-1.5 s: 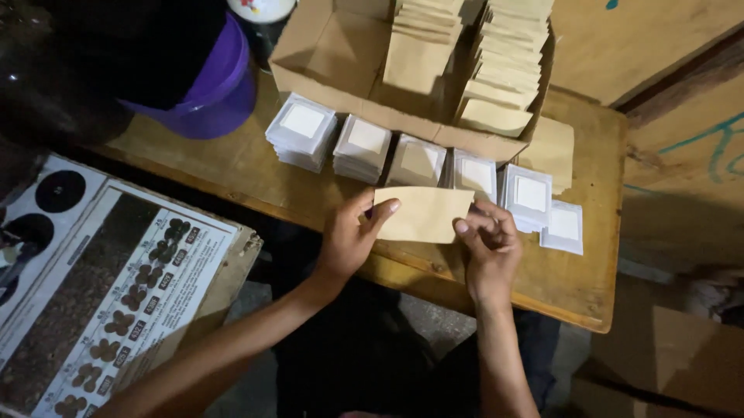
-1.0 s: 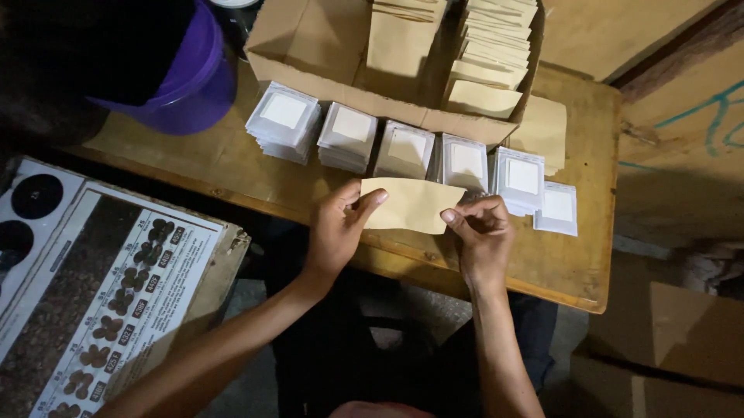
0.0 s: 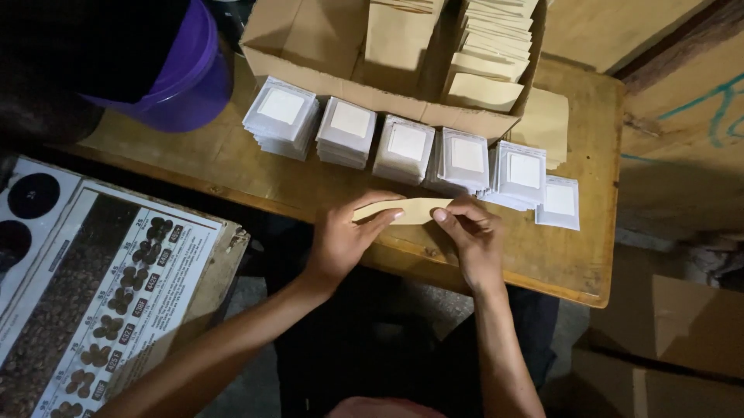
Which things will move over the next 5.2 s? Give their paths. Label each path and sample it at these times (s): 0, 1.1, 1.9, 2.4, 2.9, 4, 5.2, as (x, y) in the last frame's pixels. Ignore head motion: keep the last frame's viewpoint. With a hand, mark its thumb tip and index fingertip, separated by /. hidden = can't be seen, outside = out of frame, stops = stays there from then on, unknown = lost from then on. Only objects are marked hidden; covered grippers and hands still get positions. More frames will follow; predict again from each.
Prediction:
tan paper envelope: (403, 211) (419, 206) (414, 207) (434, 192) (398, 220) (359, 201) (364, 206)
white filter sachet: (559, 201) (559, 201) (559, 201) (559, 201) (559, 201) (560, 206) (426, 236)
left hand: (398, 213)/(401, 203) (384, 194)/(387, 198) (379, 192)/(381, 180) (377, 191)/(378, 168) (419, 248)/(352, 176) (372, 205)/(324, 168) (384, 202)/(310, 173)
right hand: (436, 210)/(437, 218) (462, 208)/(444, 189) (462, 213)/(446, 208) (480, 209)/(468, 187) (402, 274)/(412, 237) (545, 214)/(591, 197) (419, 231)/(417, 226)

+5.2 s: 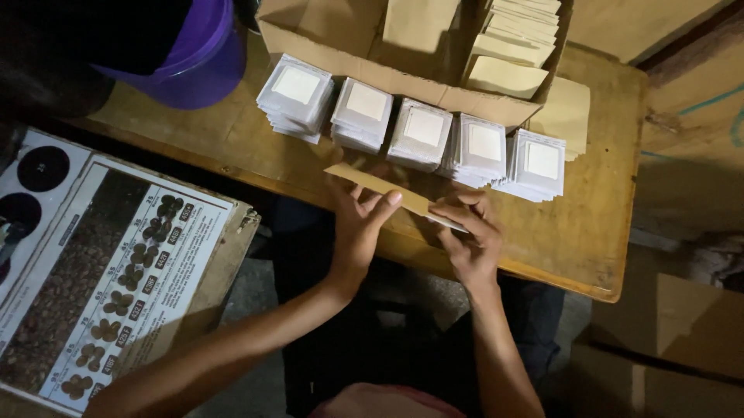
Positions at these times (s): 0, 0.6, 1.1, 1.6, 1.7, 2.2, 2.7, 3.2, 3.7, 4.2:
tan paper envelope: (381, 188) (380, 197) (383, 200) (418, 211) (410, 216) (428, 217) (417, 218) (460, 101) (431, 12) (416, 15)
left hand: (404, 184)/(325, 153) (404, 187)/(322, 170) (403, 195)/(325, 177) (357, 180)/(365, 156) (394, 194)/(379, 164) (417, 217)/(409, 205) (399, 199)/(401, 188) (415, 84)/(419, 73) outside outside/(377, 12)
right hand: (435, 216)/(434, 210) (423, 220)/(437, 208) (412, 226)/(407, 212) (457, 215)/(467, 205) (456, 221)/(462, 209) (445, 200)/(470, 178) (438, 204)/(448, 195) (506, 66)/(528, 58) outside outside/(444, 10)

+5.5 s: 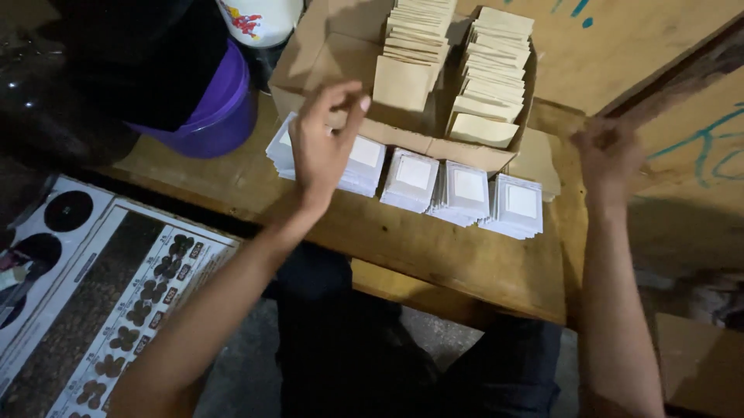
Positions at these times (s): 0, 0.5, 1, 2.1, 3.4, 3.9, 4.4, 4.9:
tan paper envelope: (535, 160) (538, 155) (541, 159) (428, 220) (417, 223) (414, 222) (412, 224) (409, 234)
left hand: (364, 103)/(358, 90) (381, 190)/(382, 183) (389, 194)/(390, 191) (401, 219)/(378, 240) (385, 210)/(369, 238) (383, 207)/(368, 237) (382, 207)/(373, 235) (398, 235)/(385, 231)
right hand: (586, 132)/(584, 129) (543, 154)/(568, 153) (557, 155)/(573, 153) (466, 230)/(462, 239) (445, 233)/(471, 228) (439, 234)/(457, 234) (439, 236)/(455, 233) (445, 234)/(447, 242)

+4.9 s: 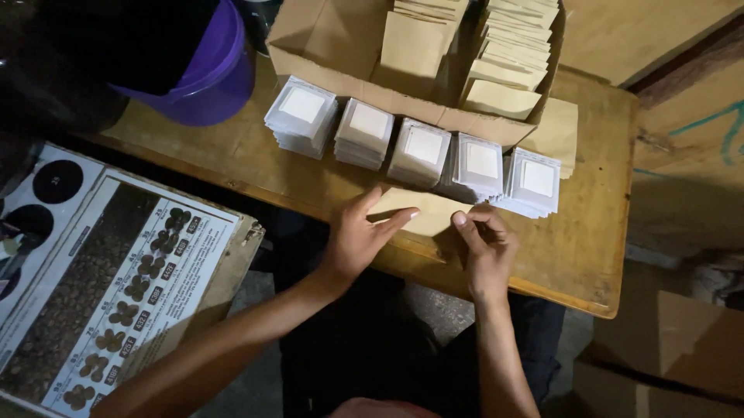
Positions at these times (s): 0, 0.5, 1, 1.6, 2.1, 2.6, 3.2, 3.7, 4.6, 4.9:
tan paper envelope: (421, 212) (424, 222) (433, 202) (440, 207) (425, 207) (460, 195) (409, 212) (390, 196) (383, 180) (407, 143)
white filter sachet: (536, 178) (536, 178) (536, 178) (536, 178) (536, 178) (536, 178) (536, 178) (536, 178) (565, 177) (588, 171)
left hand: (410, 213)/(395, 208) (422, 222)/(415, 217) (409, 204)/(389, 212) (403, 195)/(400, 199) (393, 183)/(394, 183) (413, 197)/(412, 183) (448, 239)/(377, 158) (422, 225)/(355, 144) (414, 181)/(343, 144) (396, 128)/(338, 127)
right hand: (460, 212)/(461, 221) (442, 221)/(455, 224) (471, 220)/(469, 218) (466, 218)/(452, 200) (462, 225)/(448, 210) (499, 215)/(482, 210) (417, 270)/(419, 242) (550, 200)/(552, 205) (558, 184)/(574, 186) (587, 189)/(603, 186)

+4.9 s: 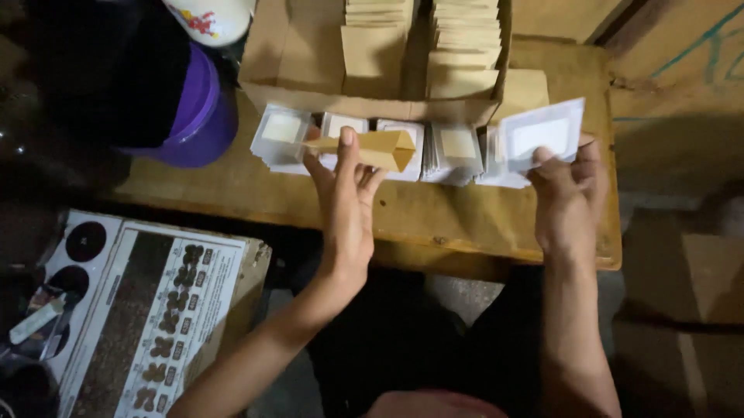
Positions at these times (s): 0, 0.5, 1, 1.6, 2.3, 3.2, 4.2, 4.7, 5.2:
tan paper envelope: (366, 147) (367, 158) (365, 158) (377, 159) (385, 159) (436, 203) (469, 172) (450, 132) (402, 40)
white filter sachet: (542, 136) (460, 166) (455, 172) (450, 173) hidden hidden hidden hidden hidden
left hand: (346, 138)/(307, 146) (361, 128)/(335, 144) (368, 128)/(326, 135) (377, 133)/(332, 141) (382, 130)/(331, 137) (460, 184)/(453, 167) (445, 194)/(438, 182) (433, 185)/(429, 160) (360, 33)/(361, 34)
right hand: (537, 153)/(553, 148) (461, 179)/(484, 171) (460, 178)/(468, 168) (453, 180)/(464, 168) (442, 177)/(443, 162) (457, 194)/(469, 133) (492, 148)/(492, 142) (459, 169)/(462, 160) (430, 25)/(448, 18)

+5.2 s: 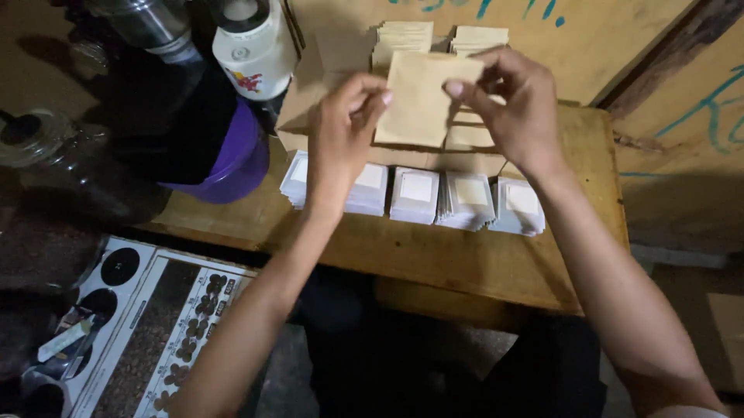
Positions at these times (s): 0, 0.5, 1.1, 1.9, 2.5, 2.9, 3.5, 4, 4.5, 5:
tan paper envelope: (424, 100) (397, 104) (390, 111) stops
tan paper envelope: (535, 150) (535, 150) (535, 150) (535, 150) (535, 150) (540, 150) (573, 141) (441, 205) (449, 212) (428, 220)
left hand: (389, 93)/(389, 94) (363, 95)/(366, 94) (365, 115)/(363, 110) (364, 128)/(368, 116) (393, 192)/(396, 179) (394, 192)/(400, 178) (416, 207)/(412, 193) (425, 214)/(409, 235) (417, 217)/(405, 235) (393, 222)/(393, 234)
right hand: (448, 88)/(463, 83) (435, 82)/(416, 94) (421, 115)/(419, 96) (569, 79)/(573, 80) (535, 152)/(569, 143) (549, 152)/(579, 145) (554, 163)/(595, 147) (466, 222)/(476, 219) (479, 225)/(483, 215) (453, 238)/(470, 209)

